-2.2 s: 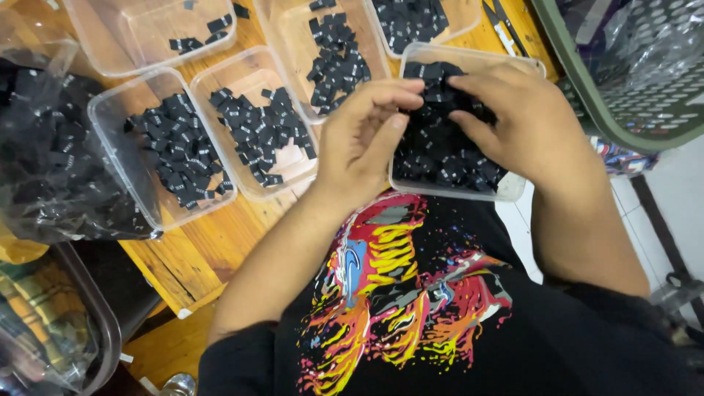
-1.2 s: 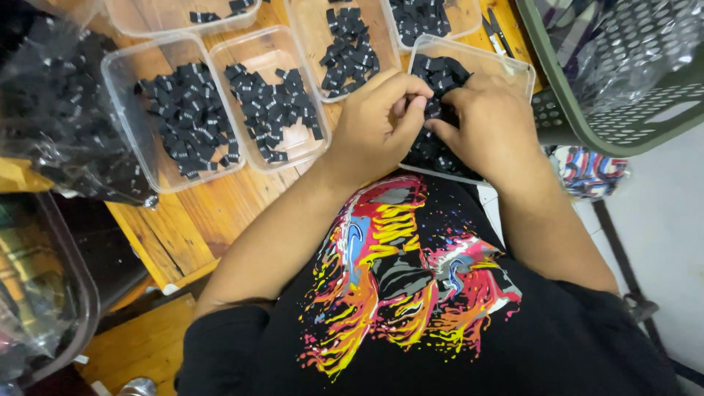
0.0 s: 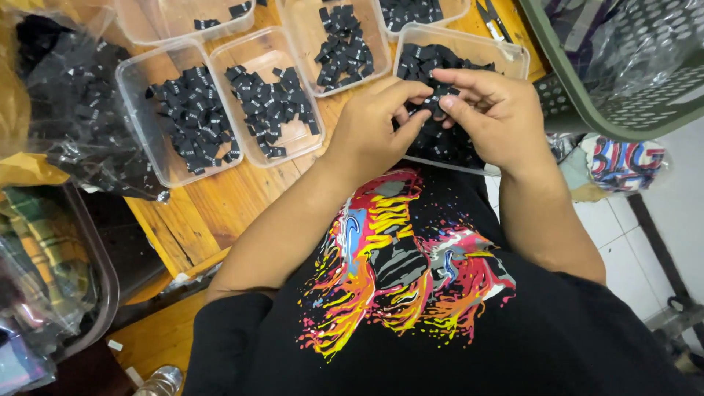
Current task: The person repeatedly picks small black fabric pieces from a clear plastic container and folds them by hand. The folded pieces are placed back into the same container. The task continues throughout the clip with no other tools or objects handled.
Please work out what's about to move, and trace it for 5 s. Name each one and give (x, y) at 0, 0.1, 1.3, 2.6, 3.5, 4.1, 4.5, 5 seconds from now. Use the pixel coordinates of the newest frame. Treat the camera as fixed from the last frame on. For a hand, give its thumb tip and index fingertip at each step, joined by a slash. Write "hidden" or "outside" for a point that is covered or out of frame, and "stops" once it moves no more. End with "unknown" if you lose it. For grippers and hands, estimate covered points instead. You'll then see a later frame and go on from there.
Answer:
left hand: (426, 114)/(430, 94) (425, 110)/(430, 95) (409, 93)/(423, 100) (425, 97)/(429, 86) (422, 98)/(427, 97) (421, 92)/(427, 84) (383, 71)/(391, 64) (383, 83)/(397, 77)
right hand: (442, 101)/(436, 74) (443, 102)/(437, 73) (463, 98)/(444, 73) (437, 103)/(452, 64) (437, 104)/(445, 67) (442, 94)/(430, 63) (515, 61)/(508, 53) (482, 90)/(478, 73)

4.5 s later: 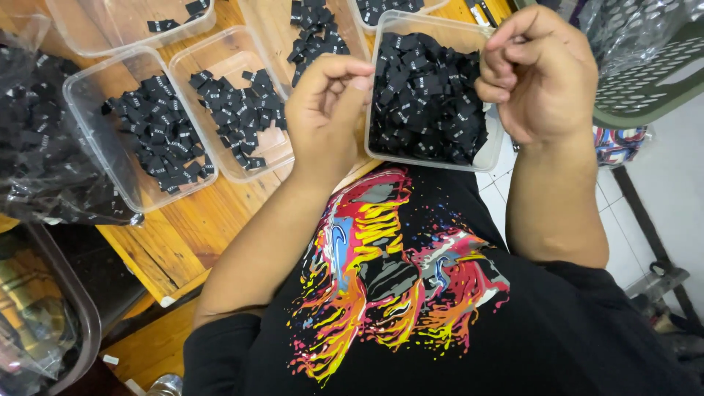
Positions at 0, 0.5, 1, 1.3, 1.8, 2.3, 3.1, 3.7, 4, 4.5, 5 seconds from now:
small black fabric label: hidden hidden hidden hidden hidden hidden (410, 95) (417, 105) (429, 109) (470, 54) hidden
left hand: (363, 79)/(370, 72) (362, 97)/(378, 87) (363, 94)/(382, 85) (344, 79)/(365, 77) (352, 89)/(374, 83) (352, 88)/(375, 85) (358, 91)/(379, 86) (409, 108)/(410, 91) (416, 113)/(418, 99) (390, 91)/(399, 87) (387, 90)/(399, 86)
right hand: (508, 56)/(499, 48) (474, 87)/(468, 68) (469, 115)/(471, 95) (417, 121)/(392, 92) (472, 86)/(455, 61) (471, 94)/(466, 72) (421, 100)/(425, 98) (419, 119)/(425, 118) (412, 125)/(435, 123) (463, 73)/(445, 69) (464, 40)/(455, 74)

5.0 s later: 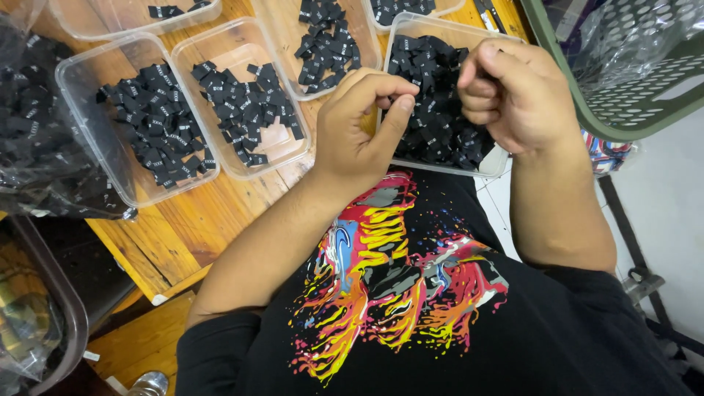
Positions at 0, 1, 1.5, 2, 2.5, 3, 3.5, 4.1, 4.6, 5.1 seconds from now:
left hand: (404, 96)/(415, 92) (401, 94)/(413, 92) (406, 101)/(417, 96) (422, 113)/(427, 93) (414, 107)/(421, 88) (413, 106)/(422, 90) (408, 104)/(421, 92) (414, 110)/(425, 96) (414, 111)/(423, 97) (394, 98)/(408, 90)
right hand: (481, 48)/(469, 82) (487, 47)/(484, 78) (450, 101)/(458, 82) (439, 121)/(441, 110) (443, 112)/(434, 110) (430, 121)/(438, 121) (438, 118)/(444, 118) (436, 125)/(439, 121) (437, 112)/(437, 112) (429, 142)/(425, 111)

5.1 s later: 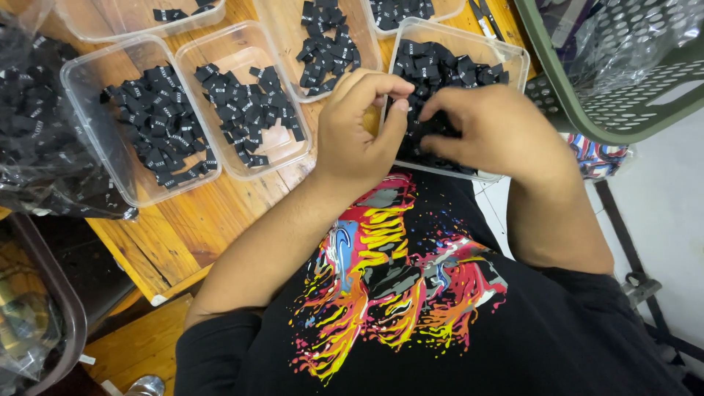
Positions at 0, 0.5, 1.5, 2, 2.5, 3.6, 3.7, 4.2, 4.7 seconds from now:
left hand: (396, 99)/(409, 92) (401, 104)/(414, 97) (401, 103)/(414, 99) (418, 115)/(424, 98) (417, 111)/(424, 105) (409, 108)/(419, 94) (408, 108)/(418, 94) (408, 114)/(426, 107) (414, 114)/(421, 97)
right hand: (429, 144)/(425, 113) (434, 109)/(438, 95) (421, 134)/(428, 122) (435, 120)/(436, 108) (433, 114)/(438, 102) (449, 109)/(451, 104) (446, 118)/(450, 107) (429, 120)/(431, 118) (442, 106)/(437, 108)

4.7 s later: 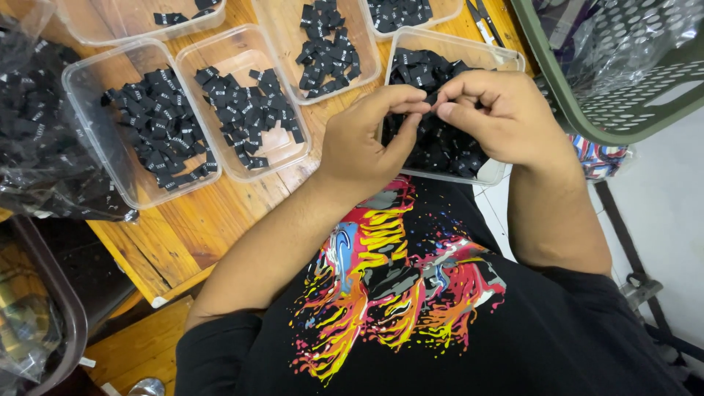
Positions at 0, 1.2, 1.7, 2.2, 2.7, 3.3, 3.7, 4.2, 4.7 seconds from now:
small black fabric label: (431, 101) hidden (289, 47) stops
left hand: (414, 115)/(422, 98) (397, 116)/(411, 107) (384, 106)/(400, 82) (389, 106)/(404, 88) (410, 113)/(423, 109) (385, 102)/(404, 88) (380, 101)/(399, 86) stops
right hand: (442, 107)/(437, 109) (437, 130)/(445, 119) (435, 105)/(437, 74) (426, 127)/(431, 99) (429, 134)/(431, 115) (471, 107)/(487, 97) (472, 96)/(468, 63) (425, 119)/(407, 99) (427, 123)/(411, 103)

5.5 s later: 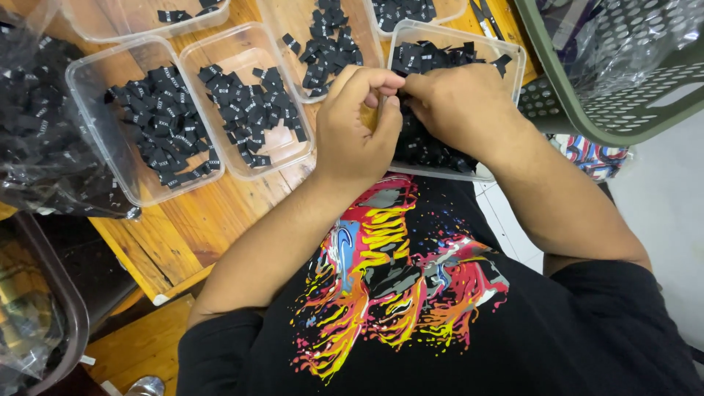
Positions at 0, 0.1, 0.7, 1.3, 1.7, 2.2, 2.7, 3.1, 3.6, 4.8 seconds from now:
small black fabric label: hidden hidden (473, 67) (432, 107) (436, 111) (465, 88) (458, 91) (452, 94) (445, 97) (432, 95)
left hand: (384, 98)/(400, 85) (383, 98)/(400, 85) (388, 97)/(400, 84) (427, 114)/(429, 98) (426, 110)/(431, 110) (412, 104)/(416, 96) (404, 99)/(410, 90) (407, 100)/(416, 101) (408, 103)/(416, 96) (431, 109)/(423, 87)
right hand: (419, 97)/(420, 96) (417, 98)/(418, 95) (458, 71)/(457, 90) (434, 100)/(436, 99) (438, 100)/(437, 103) (439, 97)/(446, 108) (458, 67)/(434, 101) (448, 83)/(431, 97) (448, 81)/(444, 103) (425, 98)/(423, 123)

